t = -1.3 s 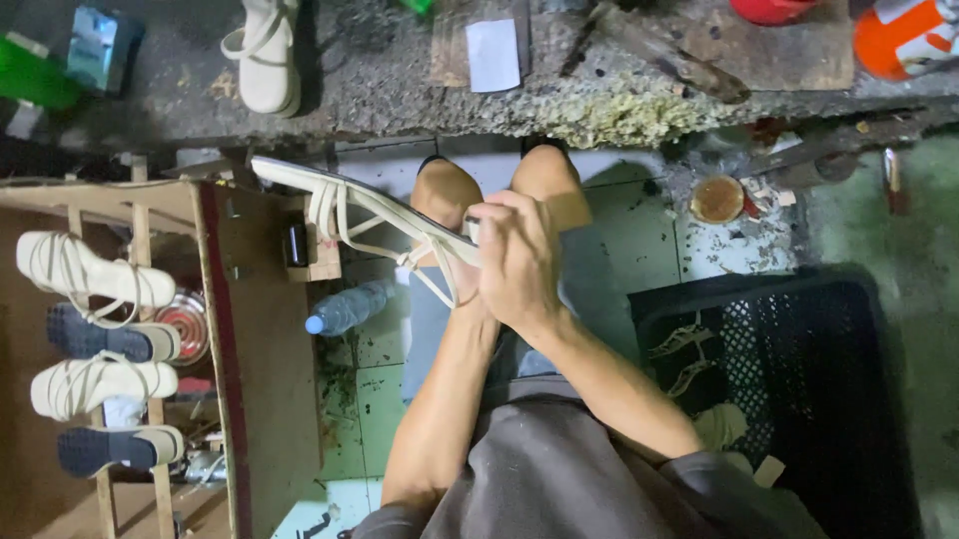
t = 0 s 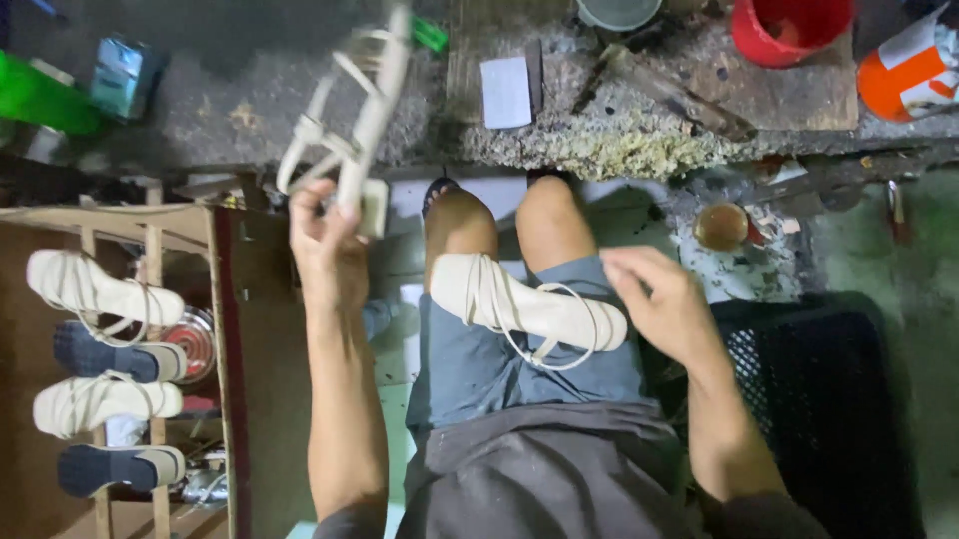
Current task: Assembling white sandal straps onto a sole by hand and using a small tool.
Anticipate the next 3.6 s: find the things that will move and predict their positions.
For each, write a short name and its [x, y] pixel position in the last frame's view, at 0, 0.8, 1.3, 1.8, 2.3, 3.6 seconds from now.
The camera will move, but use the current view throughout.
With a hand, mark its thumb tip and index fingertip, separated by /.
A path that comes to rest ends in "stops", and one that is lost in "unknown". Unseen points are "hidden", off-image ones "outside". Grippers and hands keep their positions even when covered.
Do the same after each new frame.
white strappy sandal: [357, 127] [523, 289] [505, 293] [514, 228] [506, 236] [334, 176]
left hand: [348, 200]/[323, 186] [430, 320]/[434, 323] [467, 349]/[439, 292] [504, 240]/[503, 215] [506, 245]/[508, 221] [359, 224]/[344, 208]
right hand: [611, 274]/[598, 253] [588, 261]/[589, 229] [573, 278]/[581, 249] [531, 237]/[536, 201] [512, 236]/[527, 224] [498, 238]/[492, 227]

